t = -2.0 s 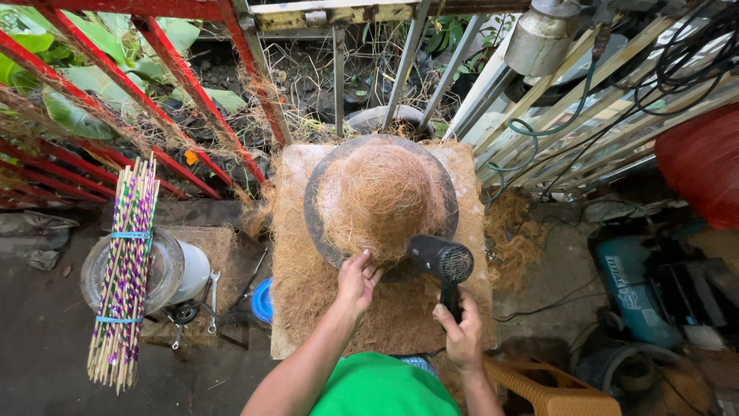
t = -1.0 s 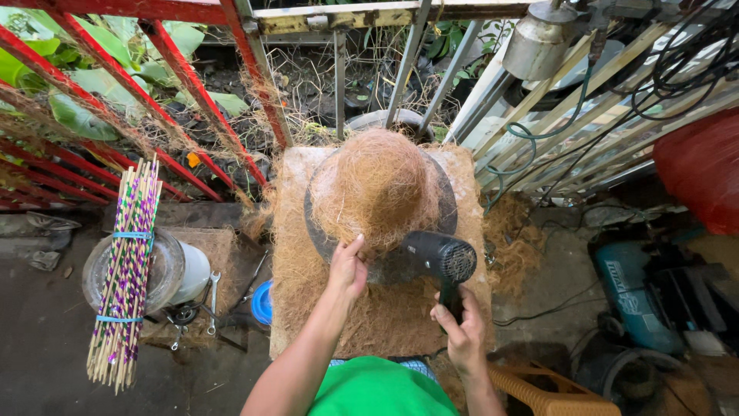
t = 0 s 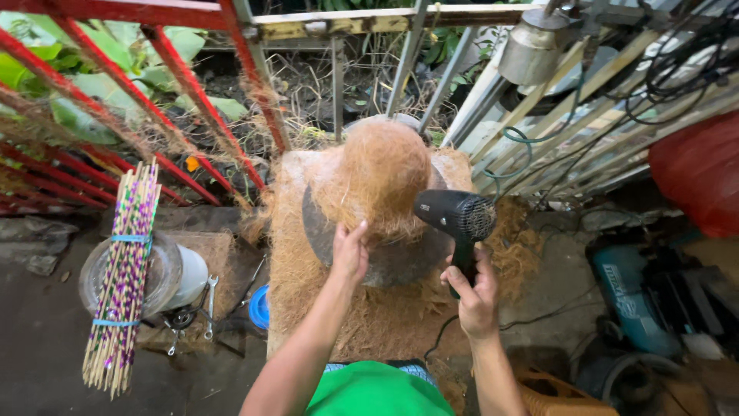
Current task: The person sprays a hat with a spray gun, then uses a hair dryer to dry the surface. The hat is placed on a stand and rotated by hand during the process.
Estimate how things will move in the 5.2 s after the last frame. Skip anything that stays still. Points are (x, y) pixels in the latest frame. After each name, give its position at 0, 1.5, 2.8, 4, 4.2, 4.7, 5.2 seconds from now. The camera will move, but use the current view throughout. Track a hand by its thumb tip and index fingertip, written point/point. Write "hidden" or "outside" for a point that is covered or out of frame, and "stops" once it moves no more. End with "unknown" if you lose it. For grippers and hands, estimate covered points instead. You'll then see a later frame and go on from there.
black hair dryer: (460, 218) (450, 246) (412, 211) (377, 221) (379, 237) (393, 250) (418, 233)
brown coconut fiber hat: (375, 179) (375, 192) stops
left hand: (366, 222)/(355, 214) (309, 221)/(307, 216) (352, 241)/(347, 240) (340, 242)/(338, 238) stops
right hand: (450, 265)/(455, 256) (446, 293)/(451, 281) (410, 258)/(419, 243) (383, 266)/(390, 247) (389, 280)/(396, 258) (403, 295)/(410, 274) (421, 278)/(427, 260)

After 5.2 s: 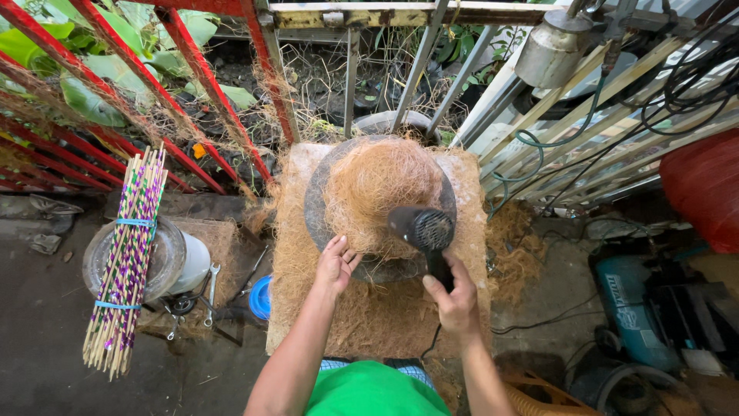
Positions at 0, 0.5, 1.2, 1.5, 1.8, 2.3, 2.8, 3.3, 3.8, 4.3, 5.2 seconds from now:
black hair dryer: (426, 232) (443, 197) (382, 196) (417, 189) (463, 194) (460, 208) (450, 217) (447, 233) (438, 239) (420, 247) (408, 256)
left hand: (345, 238)/(344, 231) (346, 238)/(342, 237) (348, 239)/(345, 237) (346, 230)/(344, 228) (336, 216)/(335, 214) (323, 180)/(321, 177) (330, 236)/(314, 226) (342, 243)/(342, 241) (333, 242)/(329, 244) (336, 239)/(330, 236) (345, 242)/(324, 226)
right hand: (428, 278)/(434, 260) (435, 245)/(442, 233) (383, 244)/(393, 225) (415, 237)/(419, 221) (452, 241)/(456, 234) (451, 257)/(453, 249) (444, 267)/(449, 255) (442, 284)/(446, 271) (434, 290)/(437, 278) (422, 296)/(429, 278) (415, 303)/(421, 282)

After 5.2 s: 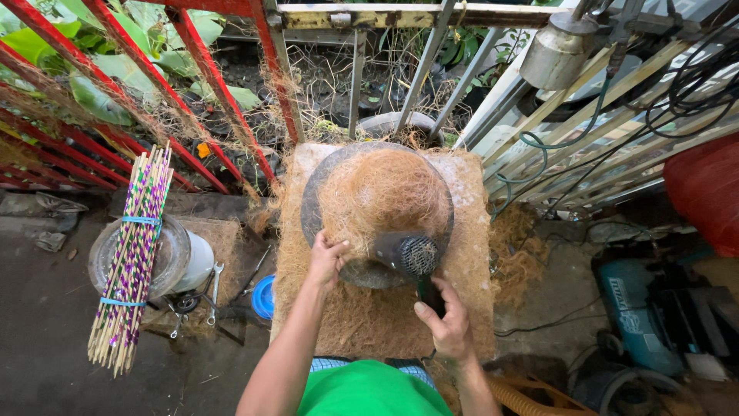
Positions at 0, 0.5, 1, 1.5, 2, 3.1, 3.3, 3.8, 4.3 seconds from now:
black hair dryer: (411, 257) (434, 255) (463, 218) (460, 226) (457, 244) (450, 279) (448, 273) (445, 264) (444, 261)
brown coconut fiber hat: (385, 201) (383, 203) (378, 206) (374, 207) (372, 214) stops
left hand: (348, 242)/(327, 226) (346, 242)/(332, 232) (344, 244)/(333, 234) (326, 215)/(314, 203) (308, 215)/(289, 206) (343, 254)/(349, 258) (350, 255)/(348, 261) (344, 260)/(342, 260) (344, 259)/(338, 262)
right hand: (418, 304)/(424, 283) (438, 303)/(440, 291) (457, 269)/(460, 259) (455, 276)/(459, 265) (452, 295)/(454, 280) (445, 327)/(449, 315) (443, 322)/(447, 311) (439, 316)/(443, 303) (436, 311)/(439, 296)

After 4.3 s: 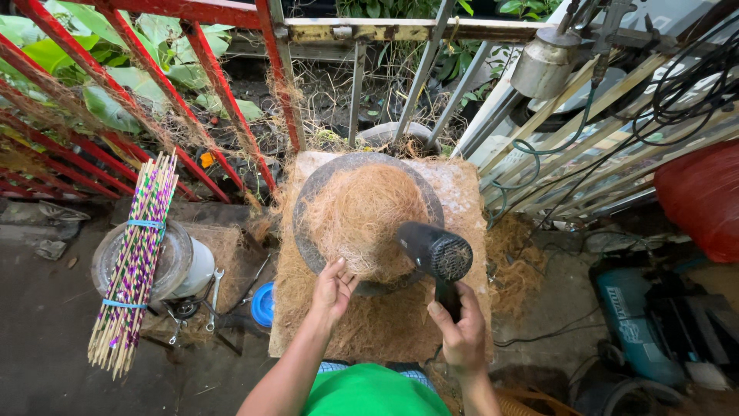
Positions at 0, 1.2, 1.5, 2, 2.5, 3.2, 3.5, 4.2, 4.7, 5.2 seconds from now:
black hair dryer: (441, 255) (430, 253) (437, 256) (431, 260) (431, 262) (436, 262) (439, 268) (432, 283) (397, 283) (394, 283)
left hand: (344, 260)/(338, 263) (372, 253)/(352, 199) (367, 247)/(357, 190) (378, 240)/(352, 182) (382, 227)/(359, 179) (380, 222)/(361, 184) (375, 215)/(359, 180) (364, 202)/(353, 180) stops
right hand: (434, 303)/(437, 291) (427, 302)/(432, 289) (434, 306)/(439, 291) (430, 308)/(434, 294) (429, 308)/(433, 298) (430, 306)/(433, 296) (434, 315)/(440, 306) (432, 331)/(440, 311) (404, 327)/(412, 305) (402, 328)/(408, 306)

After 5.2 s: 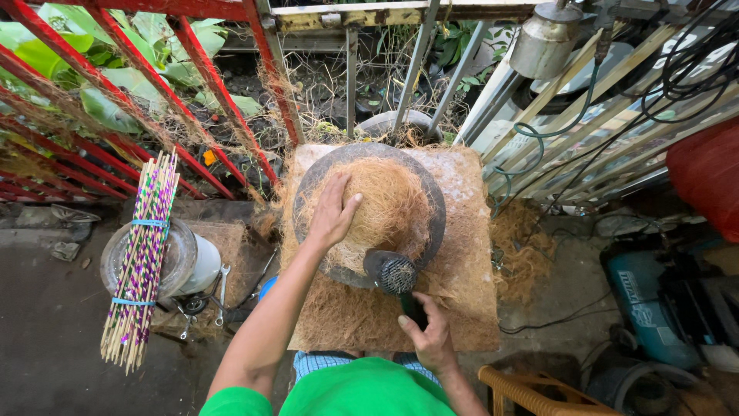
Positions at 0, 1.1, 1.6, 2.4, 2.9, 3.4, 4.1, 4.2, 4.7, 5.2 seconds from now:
black hair dryer: (394, 274) (399, 275) (404, 269) (373, 270) (392, 274) (395, 276) (364, 281) (371, 280) (413, 271) (379, 274)
left hand: (360, 193)/(351, 173) (341, 201)/(337, 185) (335, 203)/(347, 195) (326, 196)/(343, 194) stops
right hand: (403, 318)/(409, 296) (417, 314)/(418, 290) (421, 310)/(423, 286) (391, 309)/(394, 286) (407, 315)/(412, 293) (409, 314)/(414, 293) (385, 315)/(386, 292) (391, 315)/(393, 295) (425, 312)/(431, 292) (397, 314)/(400, 292)

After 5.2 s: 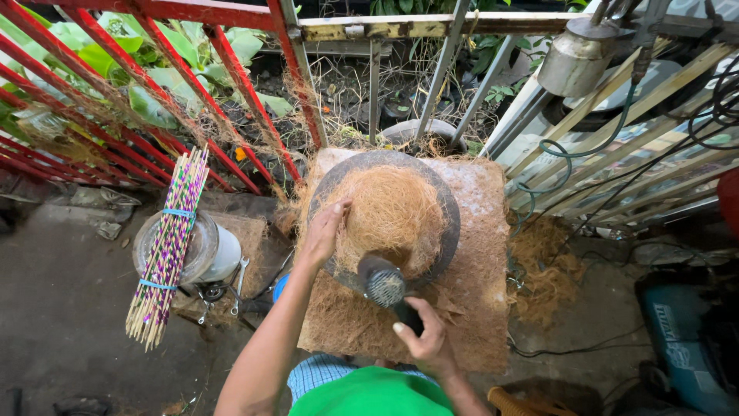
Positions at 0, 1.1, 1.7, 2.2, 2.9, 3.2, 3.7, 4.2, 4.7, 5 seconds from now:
black hair dryer: (383, 284) (477, 225) (473, 251) (463, 258) (430, 281) (428, 283) (421, 285) (414, 283) (429, 278) (424, 280)
left hand: (339, 205)/(353, 201) (359, 218)/(352, 197) (374, 293)/(364, 292) (361, 284)/(340, 270) (350, 284)/(330, 270) (353, 288)/(338, 275) (357, 282)/(340, 270) stops
right hand: (398, 326)/(404, 304) (466, 266)/(469, 260) (468, 294)/(468, 288) (461, 303)/(463, 296) (440, 325)/(443, 302) (437, 328)/(441, 305) (433, 328)/(436, 305) (428, 326)/(430, 305) (439, 321)/(446, 299) (437, 322)/(441, 301)

